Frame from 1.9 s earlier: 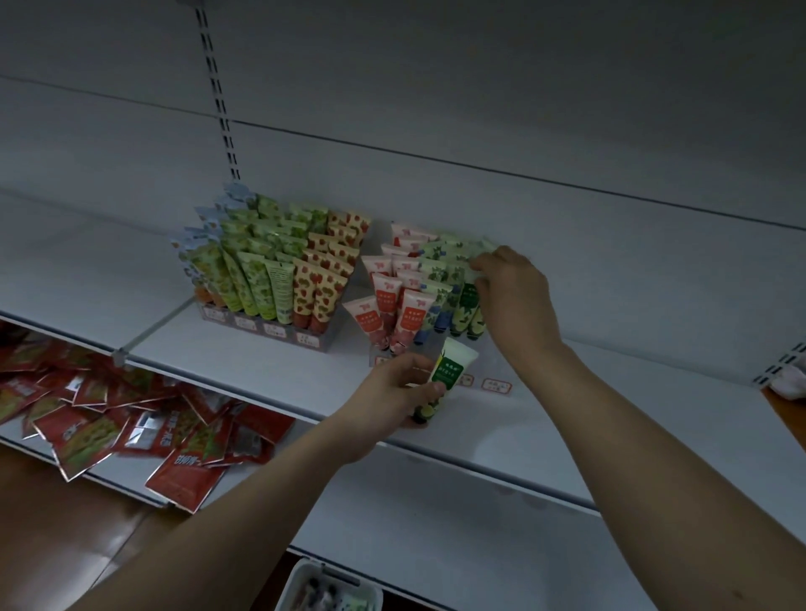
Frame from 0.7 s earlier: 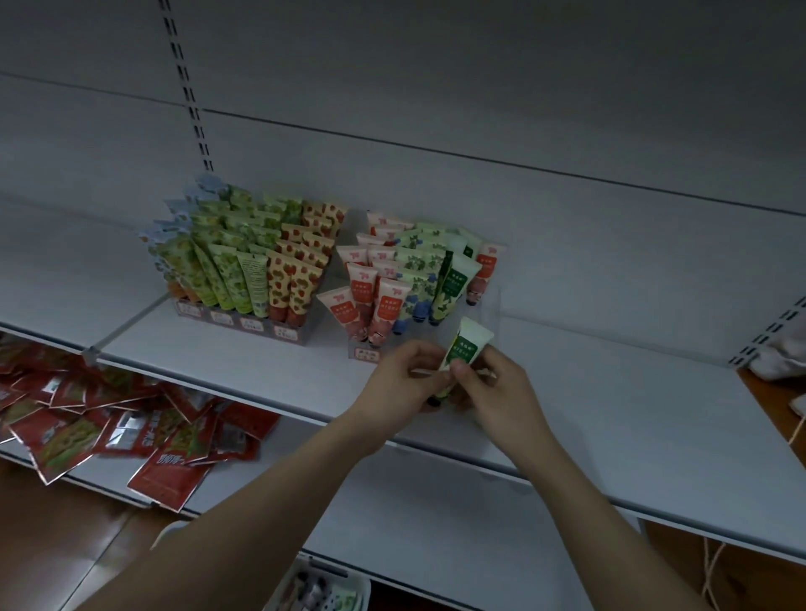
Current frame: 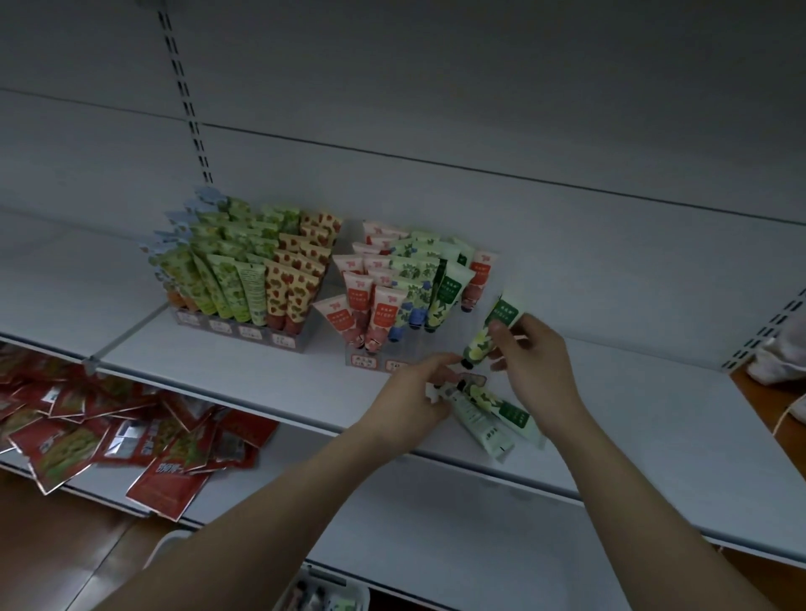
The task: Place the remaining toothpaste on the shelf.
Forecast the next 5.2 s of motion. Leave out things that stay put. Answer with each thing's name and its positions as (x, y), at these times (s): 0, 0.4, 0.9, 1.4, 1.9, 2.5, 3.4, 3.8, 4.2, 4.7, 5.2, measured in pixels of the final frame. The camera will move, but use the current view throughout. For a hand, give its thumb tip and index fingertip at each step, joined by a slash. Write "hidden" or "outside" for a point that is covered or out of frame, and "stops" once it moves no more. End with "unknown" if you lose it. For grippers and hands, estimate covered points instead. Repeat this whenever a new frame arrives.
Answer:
green tube with dark green label: (492, 330) (485, 280) (471, 286) (467, 284) (471, 280) (474, 270) stops
green tube with dark green label: (501, 409) (501, 409) (501, 409) (501, 409) (501, 409) (499, 401) (500, 291) (466, 299) stops
green tube with dark green label: (481, 426) (481, 426) (481, 426) (481, 426) (481, 426) (481, 426) (453, 383) (453, 390) (454, 396) (452, 396) (448, 391)
left hand: (444, 402)/(460, 360) (432, 372)/(451, 342) (449, 281)/(454, 262) (451, 273)/(451, 258) (446, 273)/(456, 254) (450, 423)/(473, 403) (439, 392)/(443, 381) (432, 398)/(442, 387) (431, 400)/(443, 388) (430, 398)/(440, 389) (429, 391)/(446, 373)
right hand: (497, 320)/(493, 337) (483, 280)/(488, 286) (471, 289)/(465, 283) (473, 286)/(465, 288) (474, 292)/(470, 300) (489, 415)/(501, 408) (495, 299)/(506, 282) (468, 303)/(474, 279) (466, 306)/(474, 291) (456, 314)/(456, 308) (455, 313)/(463, 301)

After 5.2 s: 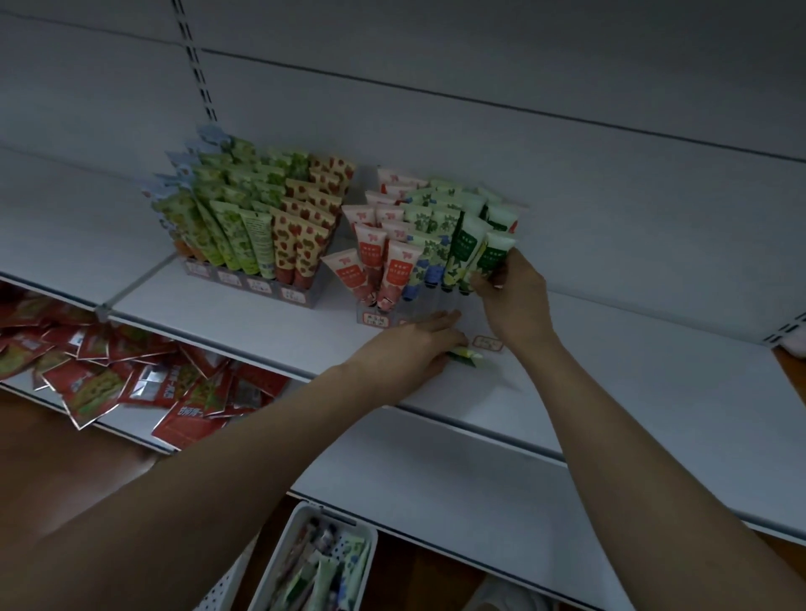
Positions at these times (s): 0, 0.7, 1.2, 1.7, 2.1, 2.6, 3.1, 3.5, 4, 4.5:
green tube with dark green label: (462, 355) (459, 304) (479, 272) (479, 277) (481, 274) (476, 271) (465, 281) stops
green tube with dark green label: hidden hidden hidden hidden hidden hidden hidden hidden (296, 585) (297, 566)
left hand: (442, 354)/(461, 336) (461, 313)/(461, 305) (430, 362)/(437, 324) (428, 361)/(444, 313) (445, 345)/(443, 282) (454, 335)/(453, 277) (434, 343)/(438, 307) (296, 507)/(306, 500) (275, 609)/(284, 591) (301, 588)/(286, 584)
right hand: (474, 273)/(484, 260) (468, 302)/(461, 308) (476, 283)/(486, 286) (482, 285)/(484, 282) (483, 285)/(484, 289) (482, 285)/(477, 284) (505, 290)/(506, 295) (336, 456)/(335, 483) (314, 596)/outside (328, 587)/(325, 589)

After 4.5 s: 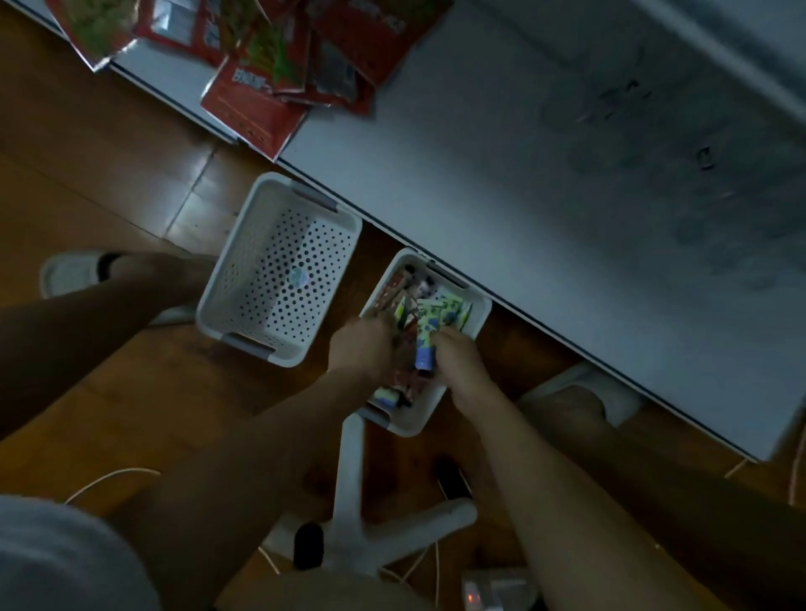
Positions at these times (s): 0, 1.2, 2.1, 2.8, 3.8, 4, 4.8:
green tube with dark green label: (399, 312) hidden outside outside outside outside hidden

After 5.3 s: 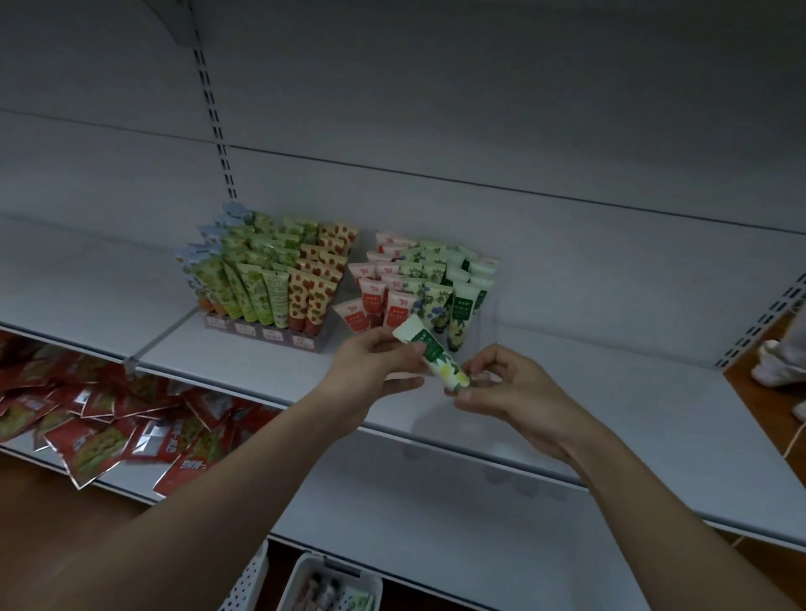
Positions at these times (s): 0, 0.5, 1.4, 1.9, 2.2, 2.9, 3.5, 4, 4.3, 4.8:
green tube with dark green label: (432, 353) (474, 321) (459, 325) (459, 329) (458, 331) (459, 323) stops
left hand: (424, 348)/(421, 343) (446, 284)/(451, 265) (428, 286)/(431, 285) (423, 277)/(433, 279) (420, 284)/(427, 283) (415, 280)/(419, 274) (299, 580)/(302, 594) outside/(306, 599) unknown
right hand: (459, 398)/(469, 378) (496, 292)/(494, 288) (456, 293)/(453, 295) (458, 288)/(451, 285) (455, 284)/(450, 281) (452, 272)/(456, 277) (330, 564)/(338, 586) outside unknown

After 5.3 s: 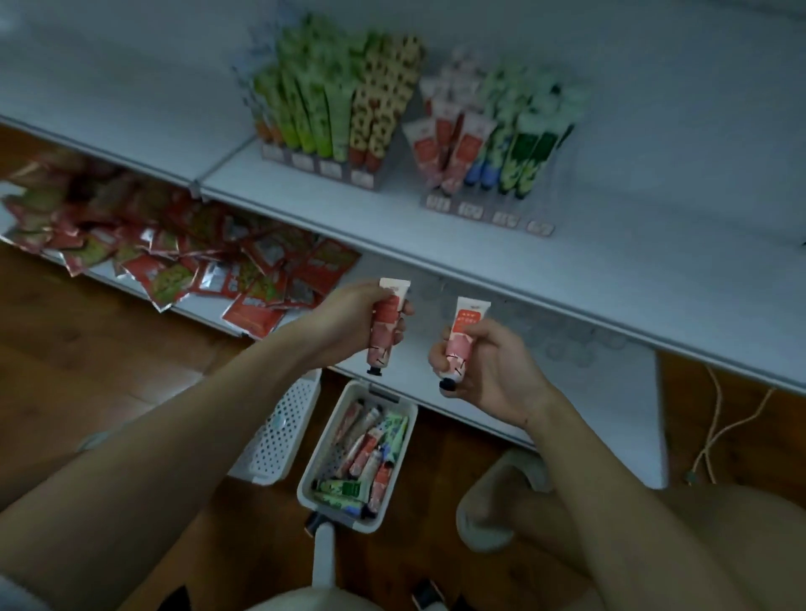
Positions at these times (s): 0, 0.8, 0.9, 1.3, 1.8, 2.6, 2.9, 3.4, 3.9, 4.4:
pink tube with red label: (461, 343) (645, 157) (652, 131) (607, 92) (595, 113) (586, 119) (617, 99) stops
pink tube with red label: (385, 325) (603, 119) (641, 60) (642, 39) (621, 45) (624, 44) (658, 45) (659, 92) (619, 119) (605, 112)
left hand: (392, 294)/(408, 294) (594, 90)/(598, 90) (632, 25)/(641, 9) (635, 8)/outside (613, 17)/(615, 8) (617, 13)/outside (653, 15)/outside (580, 133)/(580, 109) (529, 144)/(598, 103) (531, 145)/(583, 107)
right hand: (457, 330)/(452, 349) (654, 153)/(651, 141) (662, 130)/(658, 113) (606, 109)/(610, 92) (598, 121)/(604, 101) (586, 126)/(596, 106) (679, 43)/(662, 45) (658, 94)/(654, 93) (612, 133)/(618, 125) (596, 126)/(605, 119)

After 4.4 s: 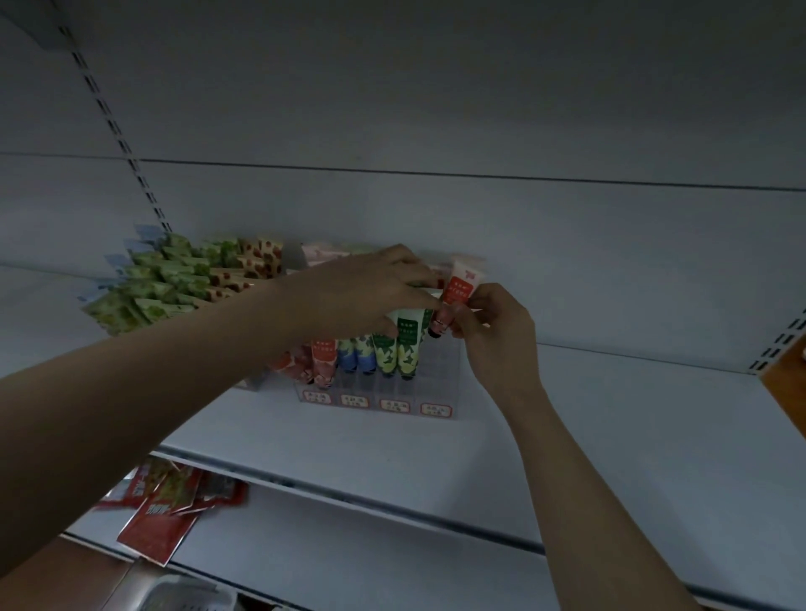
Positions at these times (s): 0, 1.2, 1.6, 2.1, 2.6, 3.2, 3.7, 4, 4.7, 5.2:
pink tube with red label: hidden hidden hidden hidden hidden outside outside outside (494, 299) (467, 301)
pink tube with red label: hidden hidden hidden hidden hidden outside outside (236, 583) (397, 360) (422, 281)
left hand: (397, 331)/(440, 287) (384, 329)/(426, 284) (383, 334)/(417, 286) (293, 394)/(305, 381) outside outside outside (226, 561)/(262, 573) (402, 365)/(397, 343) (429, 287)/(420, 253)
right hand: (459, 304)/(458, 302) (446, 312)/(438, 312) (467, 295)/(464, 303) (331, 381)/(337, 424) outside outside (300, 607)/(289, 609) (333, 585)/(303, 592) (485, 311)/(486, 293) (467, 315)/(468, 301)

